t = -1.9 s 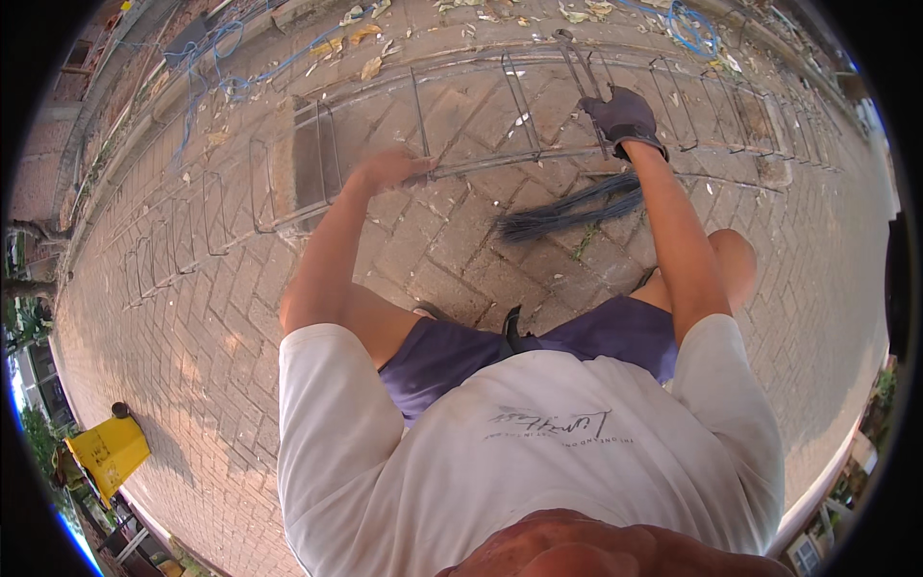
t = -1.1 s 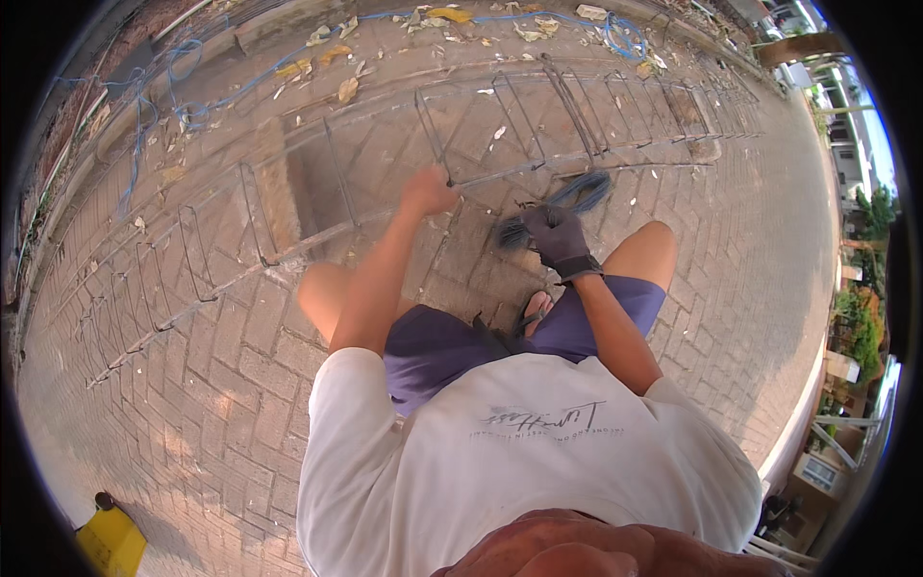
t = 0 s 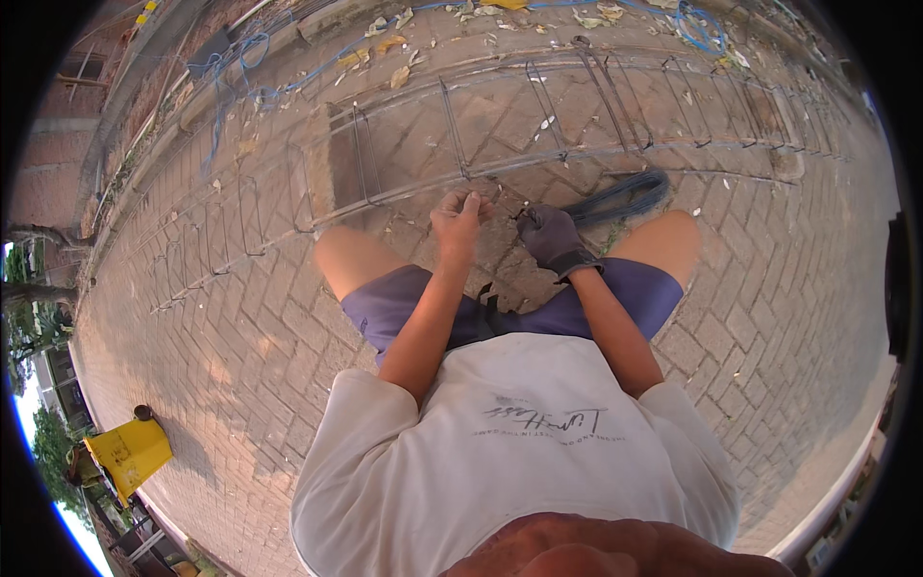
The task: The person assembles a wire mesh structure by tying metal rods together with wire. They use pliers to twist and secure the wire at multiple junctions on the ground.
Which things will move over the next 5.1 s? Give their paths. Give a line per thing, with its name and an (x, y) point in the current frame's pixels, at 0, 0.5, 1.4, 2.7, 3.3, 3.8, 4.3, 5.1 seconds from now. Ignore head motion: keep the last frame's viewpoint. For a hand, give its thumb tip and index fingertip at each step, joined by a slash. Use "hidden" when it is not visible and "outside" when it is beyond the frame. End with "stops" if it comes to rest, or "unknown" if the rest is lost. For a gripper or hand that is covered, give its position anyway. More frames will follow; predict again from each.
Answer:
thin piece of tie wire: (500, 202) (435, 176) (464, 171) (471, 165) (465, 167) (458, 171) (463, 173) (467, 172)
left hand: (474, 191)/(478, 195) (440, 175)/(432, 164) (456, 166)/(447, 166) (474, 165)/(472, 156) (462, 162)/(449, 161) (466, 160)/(454, 172) (471, 159)/(465, 166) (465, 174)/(464, 159)
right hand: (517, 221)/(519, 219) (549, 213)/(554, 219) (473, 178)/(484, 184) (466, 173)/(470, 176) (460, 175)/(467, 177) (463, 175)/(468, 175) (464, 184)/(474, 178) (472, 173)/(476, 180)

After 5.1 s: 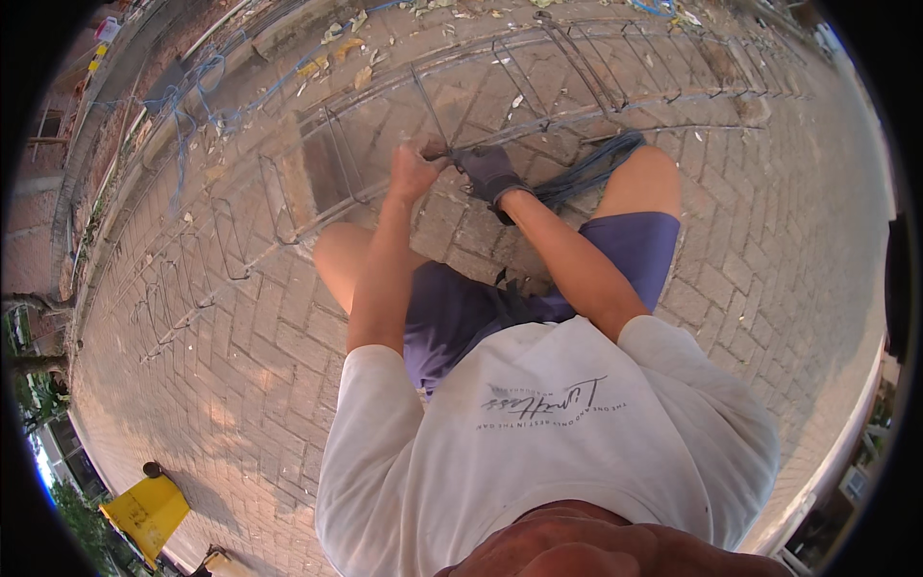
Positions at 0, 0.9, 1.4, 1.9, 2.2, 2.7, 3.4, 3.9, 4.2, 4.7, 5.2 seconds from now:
long metal pliers: (580, 61) (580, 61) (580, 61) (575, 58) (571, 85) (510, 172) (508, 171) (504, 197) (509, 185) (506, 168) (504, 112)
left hand: (448, 159)/(444, 144) (452, 158)/(450, 149) (453, 153)/(445, 146) (452, 157)/(449, 153) (458, 153)/(454, 145) (443, 151)/(457, 126) (447, 146)/(460, 124) (446, 151)/(463, 132) (445, 152)/(466, 133) (457, 158)/(460, 125) (465, 166)/(461, 126)
right hand: (454, 157)/(458, 165) (472, 171)/(485, 173) (559, 108)/(581, 95) (588, 87)/(601, 82) (590, 139)/(587, 149) (593, 216)/(559, 182) (588, 200)/(552, 171) (555, 262)/(562, 239) (574, 232)/(576, 220) (592, 194)/(591, 173) (558, 79)/(562, 68)

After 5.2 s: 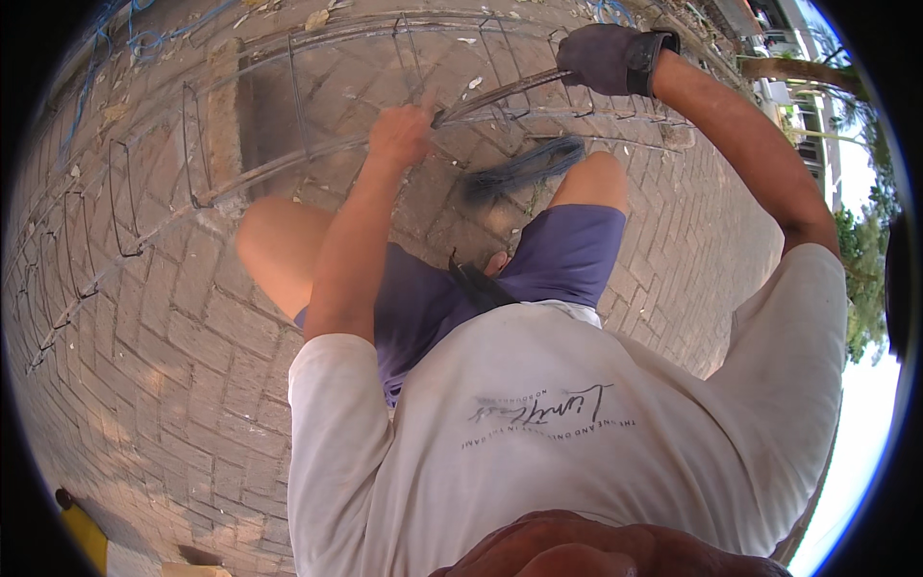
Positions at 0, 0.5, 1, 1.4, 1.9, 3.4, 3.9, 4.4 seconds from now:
long metal pliers: (499, 94) (499, 142) (501, 153) (496, 168) (499, 164) (522, 190) (498, 127) (501, 110)
left hand: (421, 138)/(428, 95) (421, 126)/(428, 95) (422, 127)/(434, 108) (419, 128)/(432, 100) (420, 134)/(439, 100) (507, 183)/(539, 137) (563, 127)/(544, 113) (546, 114)/(542, 96)
right hand: (571, 81)/(575, 72) (578, 200)/(568, 167) (583, 193)/(585, 173) (566, 214)/(573, 177) (568, 206)/(583, 174) (550, 220)/(560, 233) (576, 121)/(567, 86) (568, 88)/(572, 66)

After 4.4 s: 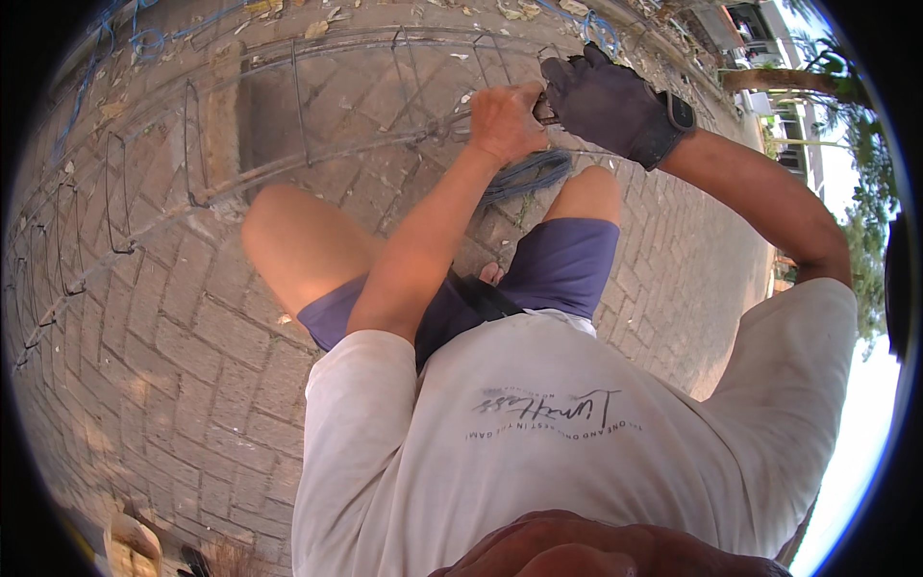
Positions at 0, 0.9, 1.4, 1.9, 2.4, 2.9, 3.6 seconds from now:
long metal pliers: (498, 118) (480, 187) (468, 191) (462, 199) (504, 215) (506, 175) (574, 80)
left hand: (539, 124)/(536, 106) (497, 215)/(505, 211) (493, 237)/(499, 229) (498, 229)/(512, 218) (500, 214)/(529, 177) (419, 101)/(423, 79) (491, 70)/(477, 58)
right hand: (562, 97)/(565, 76) (522, 249)/(539, 236) (501, 257)/(500, 265) (495, 261)/(492, 272) (515, 259)/(508, 276) (555, 263)/(528, 247) (573, 104)/(578, 91)

